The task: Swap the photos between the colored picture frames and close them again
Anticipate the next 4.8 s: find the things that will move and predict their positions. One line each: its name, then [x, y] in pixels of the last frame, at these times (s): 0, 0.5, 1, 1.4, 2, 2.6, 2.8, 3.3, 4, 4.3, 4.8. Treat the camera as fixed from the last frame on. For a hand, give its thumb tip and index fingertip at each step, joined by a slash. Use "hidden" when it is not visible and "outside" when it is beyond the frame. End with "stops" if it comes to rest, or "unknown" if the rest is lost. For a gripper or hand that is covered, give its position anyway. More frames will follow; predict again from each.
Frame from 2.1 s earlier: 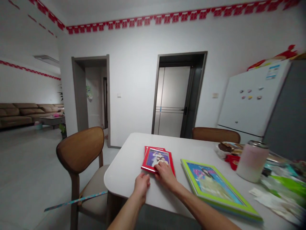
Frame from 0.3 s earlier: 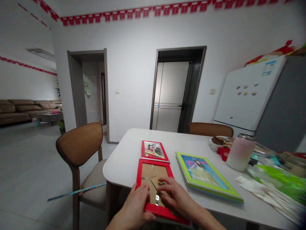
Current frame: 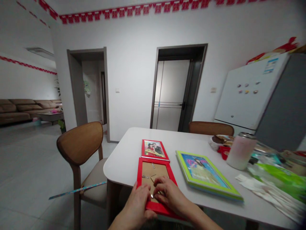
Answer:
red picture frame: [157, 183] [157, 183] [158, 183] [160, 182] [160, 181] [161, 183] [162, 182] [166, 179] [164, 186] stops
brown backing board with stand: [156, 180] [156, 182] [156, 182] [159, 180] [126, 170] [119, 172] stops
purple wedding photo with cream back: hidden hidden hidden hidden [160, 181] [160, 181] [162, 181] [157, 167] [138, 179] [138, 178] [143, 161]
left hand: [156, 219]/[153, 190] [157, 222]/[155, 193] [158, 221]/[154, 189] [157, 208]/[153, 182] [117, 173]/[118, 164] [153, 195]/[154, 180] [162, 201]/[158, 185] [163, 184]/[166, 166] [125, 188]/[122, 175] [138, 202]/[145, 181] [137, 166]/[139, 160]
right hand: [157, 194]/[154, 197] [146, 170]/[147, 173] [156, 170]/[156, 166] [165, 182]/[162, 176] [165, 173]/[164, 172] [178, 188]/[176, 177] [180, 186]/[178, 173] [175, 175]/[175, 161] [181, 188]/[178, 181] [175, 184]/[172, 177] [156, 169]/[152, 168]

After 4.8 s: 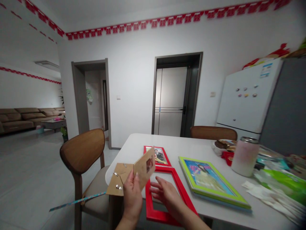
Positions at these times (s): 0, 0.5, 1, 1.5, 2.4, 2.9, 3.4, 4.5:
brown backing board with stand: [120, 179] [120, 179] [120, 179] [120, 179] [121, 181] [122, 178] [151, 182] [168, 191]
purple wedding photo with cream back: [144, 169] [160, 179] [164, 189] [164, 188] [156, 194] [156, 194] [156, 194] hidden
left hand: [139, 174]/[141, 168] [154, 183]/[153, 176] [165, 227]/[163, 199] [164, 227]/[159, 198] [125, 214]/[128, 187] [113, 191]/[120, 179] [144, 196]/[150, 184] [167, 222]/[161, 199]
right hand: [158, 177]/[154, 176] [175, 175]/[171, 170] [173, 181]/[167, 177] [173, 178]/[173, 181] [159, 183]/[158, 178] [155, 182]/[156, 181] [165, 185]/[161, 176] [176, 186]/[173, 189]

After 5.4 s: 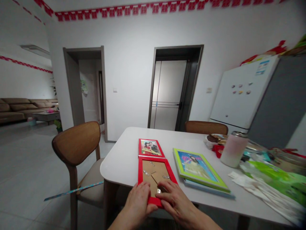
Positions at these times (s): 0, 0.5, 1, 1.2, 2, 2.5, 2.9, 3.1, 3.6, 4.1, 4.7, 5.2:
red picture frame: [157, 179] [156, 181] [156, 184] [155, 184] [186, 157] [201, 165] [203, 167] stops
red picture frame: [151, 148] [151, 148] [151, 148] [151, 148] [151, 148] [151, 148] [151, 148] [151, 148] [145, 174] [144, 165] [151, 176] [152, 178]
brown backing board with stand: [156, 178] [156, 181] [154, 186] [153, 185] hidden hidden hidden hidden hidden hidden hidden hidden
brown backing board with stand: hidden hidden hidden hidden hidden hidden hidden hidden hidden [144, 164] [149, 174] [150, 176]
purple wedding photo with cream back: hidden hidden hidden hidden [187, 156] [201, 164] [203, 166] stops
photo of couple in red dress and dark suit: [151, 148] [151, 148] [151, 148] [151, 148] [151, 148] [151, 148] [151, 147] [151, 148] [145, 172] hidden hidden hidden
left hand: [156, 209]/[152, 186] [155, 212]/[151, 186] [154, 219]/[149, 189] [156, 213]/[152, 191] [172, 159]/[163, 149] [189, 174]/[186, 165] [155, 164]/[152, 154] [153, 165]/[149, 155] [156, 196]/[160, 186] [136, 173]/[127, 163] [141, 197]/[136, 177] [145, 202]/[143, 187]
right hand: [161, 201]/[156, 203] [147, 174]/[145, 180] [152, 164]/[152, 166] [152, 162]/[153, 165] [196, 161]/[194, 156] [214, 166]/[210, 163] [168, 160]/[164, 154] [162, 164]/[159, 156] [169, 187]/[169, 175] [146, 191]/[144, 172] [154, 191]/[147, 188] [153, 177]/[149, 176]

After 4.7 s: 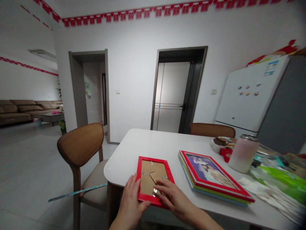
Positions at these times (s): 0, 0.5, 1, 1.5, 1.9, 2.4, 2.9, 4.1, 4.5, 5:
red picture frame: [156, 180] [157, 182] [158, 182] [160, 185] [161, 185] [164, 185] [161, 182] [164, 184] stops
brown backing board with stand: [154, 178] [155, 180] [156, 182] [156, 184] [157, 184] [161, 174] [127, 171] [121, 172] stops
photo of couple in red dress and dark suit: hidden hidden hidden hidden hidden hidden [160, 181] [139, 176] [142, 178] [142, 169]
left hand: [146, 201]/[141, 181] [151, 207]/[148, 191] [152, 208]/[150, 192] [155, 214]/[153, 189] [155, 214]/[153, 186] [154, 195]/[150, 174] [116, 170]/[118, 162] [126, 180]/[125, 171] [132, 192]/[135, 177] [137, 182]/[144, 172]
right hand: [160, 196]/[153, 193] [159, 181]/[154, 180] [161, 173]/[158, 175] [152, 167]/[152, 170] [156, 167]/[154, 165] [162, 177]/[160, 176] [171, 179]/[171, 174] [179, 181]/[177, 175] [178, 183]/[175, 178] [158, 178]/[154, 171]

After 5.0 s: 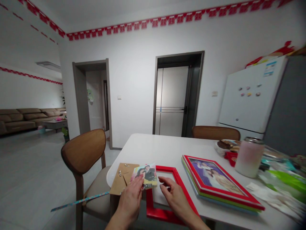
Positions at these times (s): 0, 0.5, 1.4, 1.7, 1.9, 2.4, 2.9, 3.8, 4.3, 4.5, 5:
red picture frame: [168, 192] [168, 192] [168, 192] [168, 192] [168, 192] [168, 192] [165, 186] [165, 191] [165, 192] [162, 188] [163, 189]
brown backing board with stand: [124, 178] [124, 178] [124, 178] [127, 181] [128, 178] [162, 185] [167, 185] [163, 192] [164, 192] [160, 187] [158, 187]
photo of couple in red dress and dark suit: [145, 176] [155, 173] [167, 188] [166, 188] [168, 189] hidden hidden hidden hidden hidden hidden
left hand: [140, 190]/[147, 179] [148, 178]/[151, 175] [163, 222]/[165, 199] [129, 205]/[133, 182] [118, 195]/[123, 181] [160, 202]/[163, 190] [171, 216]/[165, 194] [161, 222]/[155, 196] stops
right hand: [161, 185]/[156, 178] [164, 176]/[159, 171] [174, 179]/[173, 178] [162, 179]/[161, 173] [134, 191]/[134, 179] [176, 198]/[170, 188] [180, 200]/[173, 190] [176, 186]/[171, 188] [175, 188]/[171, 189] [168, 205]/[162, 206] [165, 207]/[160, 208]

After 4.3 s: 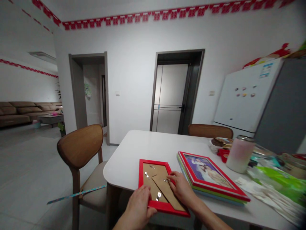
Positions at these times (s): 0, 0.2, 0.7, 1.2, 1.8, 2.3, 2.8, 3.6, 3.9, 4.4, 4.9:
red picture frame: [207, 172] [207, 172] [207, 172] [207, 172] [207, 172] [207, 172] [207, 172] [179, 170] [159, 160] [165, 161] [165, 161]
red picture frame: [160, 185] [157, 181] [157, 182] [157, 183] [158, 187] [157, 172] [206, 156] [181, 156] [160, 147] [165, 150] [165, 150]
brown backing board with stand: [159, 184] [156, 179] [155, 179] [156, 179] [155, 187] [158, 172] hidden hidden hidden hidden hidden
photo of couple in red dress and dark suit: hidden hidden hidden hidden hidden hidden [203, 155] [180, 154] [160, 146] [163, 147] [163, 147]
lime green picture frame with photo: [206, 190] [206, 190] [206, 190] [206, 190] [206, 190] [206, 190] [206, 190] [179, 174] [160, 162] [164, 163] [164, 163]
light blue picture frame: [216, 197] [216, 197] [216, 197] [216, 197] [216, 197] [216, 197] [216, 197] [180, 176] [160, 164] [164, 165] [164, 165]
left hand: [154, 211]/[151, 187] [153, 209]/[151, 187] [153, 211]/[151, 189] [155, 212]/[153, 196] [155, 220]/[149, 190] [156, 197]/[157, 180] [186, 161]/[176, 155] [167, 171]/[167, 162] [150, 158]/[149, 154] [164, 139]/[151, 124] [148, 135]/[158, 148]
right hand: [169, 181]/[165, 182] [162, 196]/[156, 198] [159, 198]/[154, 199] [145, 178]/[145, 184] [152, 165]/[153, 166] [178, 165]/[175, 163] unknown

